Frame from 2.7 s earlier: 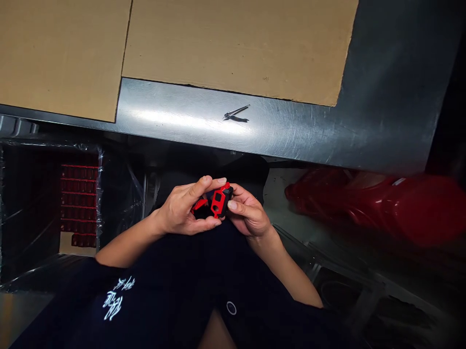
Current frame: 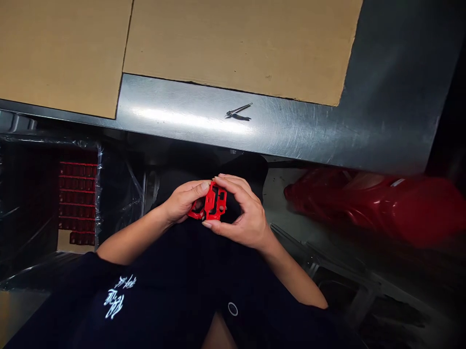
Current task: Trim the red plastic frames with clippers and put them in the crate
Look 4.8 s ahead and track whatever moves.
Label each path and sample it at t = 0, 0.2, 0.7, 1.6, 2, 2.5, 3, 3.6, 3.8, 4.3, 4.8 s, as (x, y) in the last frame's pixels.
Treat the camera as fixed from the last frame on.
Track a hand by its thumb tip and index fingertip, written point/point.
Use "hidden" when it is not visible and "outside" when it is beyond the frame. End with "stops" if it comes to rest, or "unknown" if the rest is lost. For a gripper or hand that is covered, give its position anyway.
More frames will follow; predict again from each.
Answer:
metal nail clippers: (237, 113) (237, 113) (237, 113) (248, 116) (235, 222) (232, 217) (234, 216) (234, 215) (231, 217) (226, 223) (224, 212)
red and black plastic frame: (216, 202) (217, 201) (215, 194) (205, 199) (217, 208) (216, 205) (218, 204) (218, 203) (218, 206) (215, 211) (200, 199)
red and black plastic frame: (196, 210) (197, 212) (200, 200) (191, 207) (200, 210) (199, 209) (200, 208) (199, 210) (199, 211) (198, 215) (184, 207)
left hand: (212, 181)/(223, 190) (209, 191)/(222, 178) (221, 218)/(221, 171) (210, 222)/(210, 178) (217, 224)/(224, 188) (216, 221)/(222, 186) (216, 219)/(224, 185) (216, 223)/(226, 185) (217, 225)/(225, 189) (214, 223)/(225, 192) (207, 227)/(201, 180)
right hand: (203, 220)/(212, 180) (205, 219)/(217, 178) (211, 217)/(216, 168) (250, 124)/(253, 126) (237, 231)/(235, 231) (230, 227)/(228, 226) (230, 227)/(230, 225) (228, 226)/(226, 223) (228, 228)/(225, 225) (227, 231)/(221, 230) (227, 221)/(234, 222)

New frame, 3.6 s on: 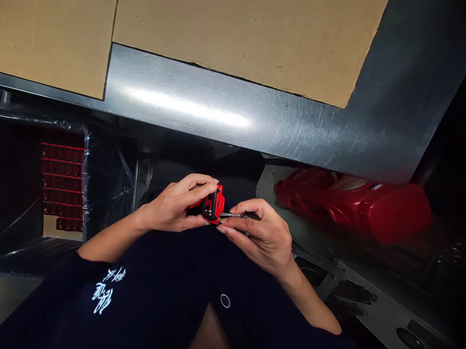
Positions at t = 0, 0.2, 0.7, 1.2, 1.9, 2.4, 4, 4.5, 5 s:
metal nail clippers: (229, 215) (226, 217) (221, 224) (220, 213) (223, 199) (244, 111) hidden hidden (255, 103)
red and black plastic frame: (214, 204) (214, 206) (211, 211) (197, 198) (192, 193) (187, 196) (36, 235) (53, 225) (53, 225)
red and black plastic frame: (194, 207) (194, 209) (192, 212) (178, 204) (176, 201) (171, 203) hidden hidden (76, 193)
left hand: (210, 220)/(224, 185) (210, 222)/(223, 187) (208, 221)/(222, 191) (201, 224)/(198, 177) (197, 223)/(191, 177) (197, 224)/(184, 180) (48, 221)/(49, 224) unknown
right hand: (222, 225)/(221, 222) (222, 227)/(219, 223) (220, 230)/(215, 229) (221, 221)/(229, 223) (226, 207)/(234, 210) (245, 118)/(249, 120) unknown

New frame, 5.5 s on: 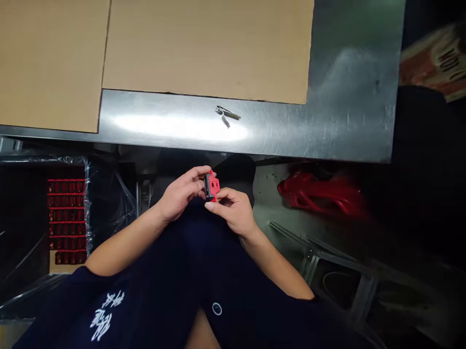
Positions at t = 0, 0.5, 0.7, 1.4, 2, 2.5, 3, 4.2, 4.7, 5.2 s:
red and black plastic frame: (212, 187) (200, 196) (198, 198) (199, 207) (200, 212) (198, 206) (197, 202) (199, 211) stops
left hand: (203, 185)/(210, 170) (193, 205)/(202, 175) (192, 209)/(202, 175) (196, 225)/(203, 184) (194, 220)/(204, 184) (188, 209)/(200, 185) (199, 226)/(192, 178) (201, 218)/(200, 185) (202, 216)/(185, 206) (207, 229)/(175, 190)
right hand: (202, 204)/(208, 203) (192, 209)/(193, 211) (192, 211)/(192, 213) (205, 224)/(198, 215) (213, 219)/(199, 218) (201, 221)/(197, 220) (193, 223)/(192, 219) (207, 213)/(203, 202) (200, 218)/(199, 203) (207, 216)/(199, 201)

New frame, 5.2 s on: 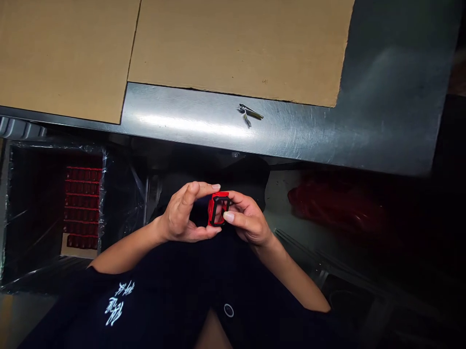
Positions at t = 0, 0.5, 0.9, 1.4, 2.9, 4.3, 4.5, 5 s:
metal nail clippers: (249, 113) (249, 113) (249, 113) (249, 113) (225, 228) (226, 225) (225, 225) (221, 223)
red and black plastic frame: (218, 208) (216, 204) (216, 205) (210, 201) (213, 219) (211, 215) stops
left hand: (222, 228)/(198, 184) (219, 234)/(198, 168) (219, 225)/(214, 177) (208, 228)/(215, 185) (215, 235)/(222, 191) (217, 243)/(220, 187) (215, 244)/(219, 189) (215, 244)/(216, 190)
right hand: (224, 215)/(215, 199) (227, 203)/(213, 197) (222, 205)/(218, 201) (219, 208)/(208, 207) (231, 237)/(225, 225) (225, 238)/(222, 235) (227, 239)/(220, 236) (225, 235)/(219, 232)

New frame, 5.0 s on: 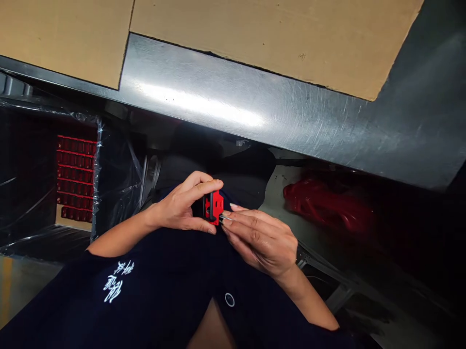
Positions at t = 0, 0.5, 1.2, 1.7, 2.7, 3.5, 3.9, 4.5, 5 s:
metal nail clippers: (227, 219) (224, 219) (219, 220) (221, 222) (222, 224) (218, 225) (274, 130) (277, 92) (277, 92)
red and black plastic frame: (213, 207) (197, 197) (204, 207) (207, 208) (206, 211) (207, 212) (192, 204) (195, 206) (205, 211)
left hand: (214, 236)/(225, 182) (202, 231)/(193, 176) (204, 242)/(206, 181) (211, 245)/(213, 182) (210, 238)/(213, 186) (212, 238)/(213, 191) (199, 231)/(184, 187) (203, 229)/(185, 191) (212, 232)/(204, 206)

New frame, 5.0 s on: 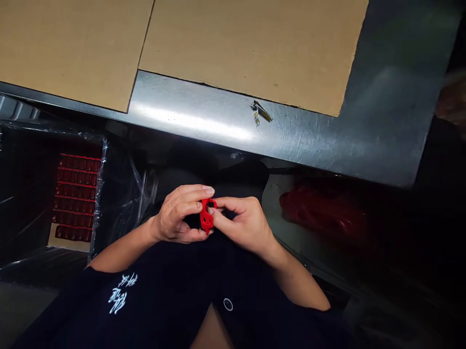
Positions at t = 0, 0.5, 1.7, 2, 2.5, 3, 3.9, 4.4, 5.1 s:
red and black plastic frame: (208, 215) (209, 221) (208, 221) (207, 222) (207, 220) (208, 221) (214, 229) (208, 227) (208, 204)
left hand: (216, 236)/(207, 208) (215, 240)/(209, 215) (212, 237)/(210, 221) (211, 239)/(211, 220) (212, 244)/(211, 211) (210, 244)/(210, 209) (216, 255)/(216, 217) (216, 266)/(213, 194) (212, 230)/(207, 180)
right hand: (212, 209)/(203, 212) (216, 218)/(209, 228) (215, 220)/(214, 232) (214, 220)/(218, 233) (214, 221)/(208, 230) (219, 223)/(207, 231) (227, 205)/(228, 225) (223, 243)/(209, 238) (217, 218)/(208, 222)

